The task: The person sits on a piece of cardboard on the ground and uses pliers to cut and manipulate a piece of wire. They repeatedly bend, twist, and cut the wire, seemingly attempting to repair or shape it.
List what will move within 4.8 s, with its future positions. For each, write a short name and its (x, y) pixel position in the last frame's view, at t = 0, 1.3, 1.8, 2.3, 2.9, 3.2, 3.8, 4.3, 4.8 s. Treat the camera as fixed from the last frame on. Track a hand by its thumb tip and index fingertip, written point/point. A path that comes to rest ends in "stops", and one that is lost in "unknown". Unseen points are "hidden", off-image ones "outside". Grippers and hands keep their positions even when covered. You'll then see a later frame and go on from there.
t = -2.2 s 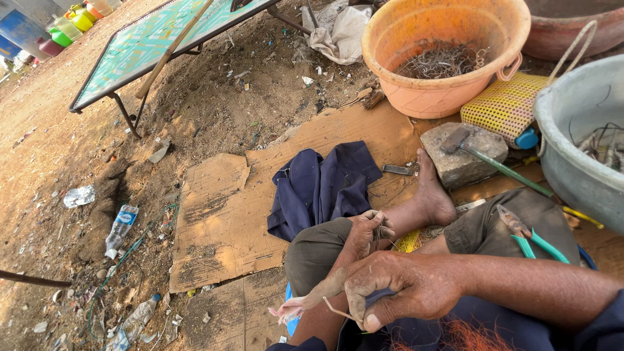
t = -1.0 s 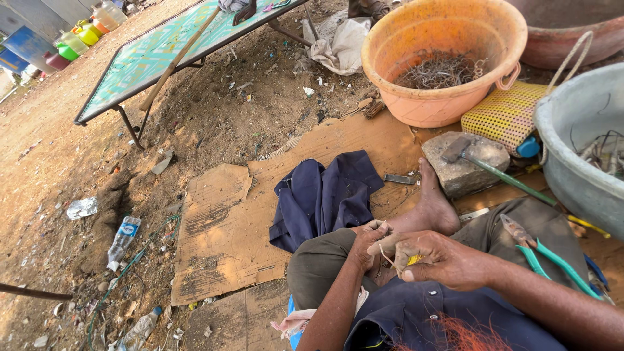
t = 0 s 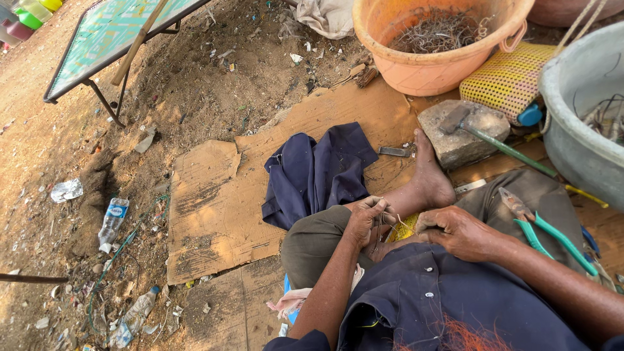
thin bent wire strands: (392, 217) (384, 222) (391, 222) (390, 222) (389, 222) (388, 224) (402, 207) (407, 207) (406, 200)
left hand: (383, 200)/(386, 205) (372, 200)/(372, 201) (381, 194)/(380, 197) (383, 194)/(381, 197) (383, 193)/(380, 196) (382, 194)/(380, 197) (400, 186)/(393, 186) (405, 184)/(399, 184) (400, 176)/(398, 181)
right hand: (420, 240)/(419, 236) (438, 246)/(433, 241) (470, 81)/(470, 67) (413, 176)/(391, 135) (392, 168)/(371, 109) (403, 165)/(388, 111) (414, 218)/(411, 210) (412, 214)/(419, 209) (409, 222)/(413, 221)

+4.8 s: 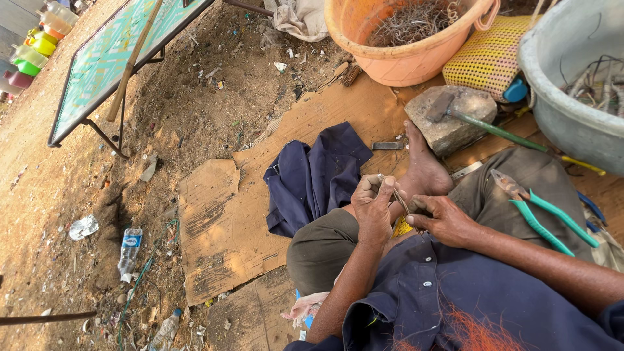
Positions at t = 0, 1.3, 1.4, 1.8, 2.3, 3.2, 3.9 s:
thin bent wire strands: (401, 201) (397, 201) (399, 199) (399, 202) (398, 201) (402, 185) (401, 189)
left hand: (391, 178)/(389, 183) (375, 172)/(390, 183) (379, 168)/(391, 179) (373, 169)/(389, 185) (373, 172)/(389, 185) (412, 195)/(412, 204) (401, 202)/(402, 218)
right hand: (407, 221)/(411, 219) (408, 218)/(412, 222) (409, 219)/(407, 220) (410, 218)/(413, 223) (410, 217)/(412, 223) (417, 213)/(424, 216) (420, 213)/(425, 213)

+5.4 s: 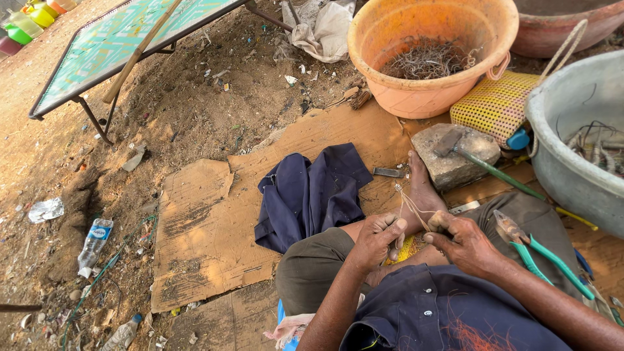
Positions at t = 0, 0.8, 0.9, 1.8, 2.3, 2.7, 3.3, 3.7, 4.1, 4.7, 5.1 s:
thin bent wire strands: (410, 207) (410, 219) (409, 226) (407, 218) (400, 224) (378, 214) (396, 219) (396, 210) (396, 223) (404, 225) (413, 235)
left hand: (402, 219)/(400, 239) (405, 219)/(401, 198) (397, 206)/(409, 211) (394, 207)/(408, 208) (385, 205)/(392, 211) (362, 196)/(369, 200) (394, 203)/(391, 202) (384, 199)/(394, 204) (383, 197)/(389, 202) (394, 204)/(398, 210) (406, 216)/(414, 216)
right hand: (427, 238)/(431, 235) (420, 246)/(429, 256) (419, 249)/(429, 258) (420, 241)/(421, 249) (419, 246)/(411, 241) (433, 210)/(453, 143) (408, 237)/(407, 222) (410, 232)/(410, 235) (410, 242)/(409, 243) (414, 242)/(411, 243) (417, 238)/(418, 236)

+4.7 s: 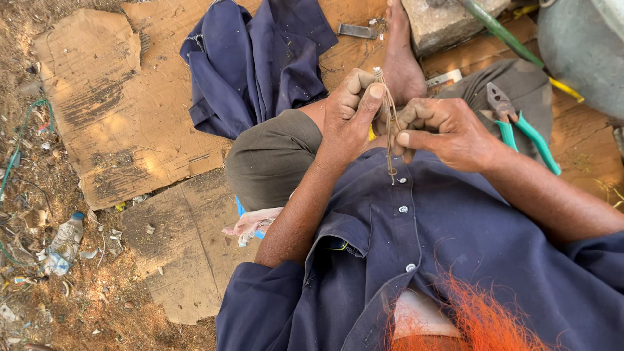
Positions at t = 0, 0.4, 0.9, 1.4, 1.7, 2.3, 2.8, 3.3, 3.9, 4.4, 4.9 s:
thin bent wire strands: (389, 115) (397, 126) (399, 127) (389, 115) (388, 120) (387, 119) (393, 114) (274, 91) (219, 113) (159, 148) (151, 171)
left hand: (378, 88)/(381, 95) (392, 103)/(400, 100) (399, 111)/(406, 104) (382, 91)/(382, 87) (377, 86)/(386, 96) (369, 85)/(377, 98) (389, 101)/(392, 106) (247, 95)/(255, 87) (180, 128)/(193, 116) (127, 167)/(132, 151) (151, 188)/(129, 170)
right hand: (400, 136)/(397, 139) (402, 130)/(403, 128) (403, 126)/(405, 130) (401, 133)/(399, 128) (402, 133)/(396, 131) (402, 126)/(402, 121) (407, 128)/(404, 135) (447, 111)/(447, 97) (504, 64)/outside (506, 33)/outside (478, 84)/(471, 66)

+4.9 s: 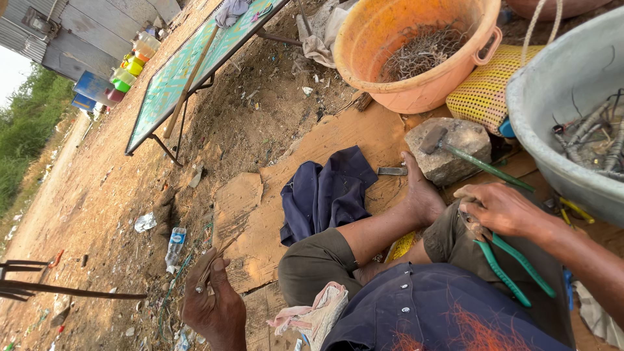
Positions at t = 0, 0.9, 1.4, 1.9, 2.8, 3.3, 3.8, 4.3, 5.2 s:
thin bent wire strands: (220, 253) (200, 292) (191, 313) (192, 299) (229, 265) (259, 237) (305, 240) (349, 235) (353, 229)
left hand: (218, 261)/(212, 252) (207, 288)/(200, 284) (194, 297)/(193, 292) (190, 304)/(187, 298) (227, 268)/(222, 263) (257, 240)/(255, 235) (292, 239)/(301, 235) (332, 233)/(344, 231) (342, 226)/(353, 226)
right hand: (462, 209)/(458, 194) (442, 207)/(438, 196) (449, 214)/(444, 201) (449, 208)/(444, 196) (459, 211)/(453, 198) (456, 206)/(450, 196) (456, 203)/(456, 191) (389, 133)/(381, 88) (273, 115)/(257, 54)

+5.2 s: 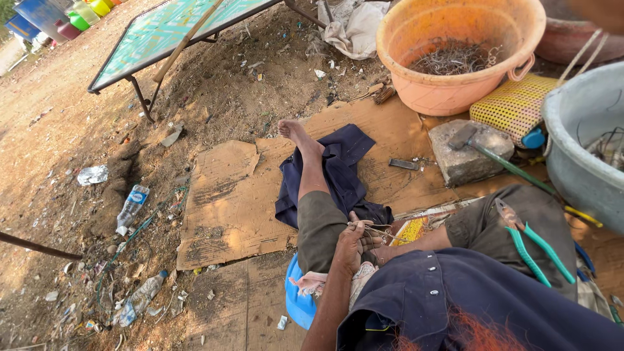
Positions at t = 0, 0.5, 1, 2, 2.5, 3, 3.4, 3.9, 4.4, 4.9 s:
thin bent wire strands: (371, 229) (373, 228) (374, 228) (373, 229) (371, 229) (371, 191) (390, 159) (401, 168) (406, 171) (407, 178)
green-handled pliers: (518, 227) (518, 227) (518, 227) (520, 232) (520, 228) (539, 211) (519, 219) (464, 238) (463, 225) (460, 226)
left hand: (361, 224)/(371, 226) (357, 219)/(368, 218) (358, 221)/(369, 221) (350, 219)/(368, 224) (350, 218)/(365, 222) (346, 176)/(364, 184) (355, 127)/(380, 138) (372, 137)/(397, 151) (386, 150)/(403, 155) (396, 157)/(408, 163)
right hand: (425, 64)/outside (348, 293)/(273, 238) (429, 190)/(378, 148) (520, 276)/(538, 248) (547, 271)/(551, 260) (541, 249)/(534, 250) (504, 243)/(506, 246) (462, 265)/(464, 262) (466, 256)/(466, 227) (465, 257)/(464, 227)

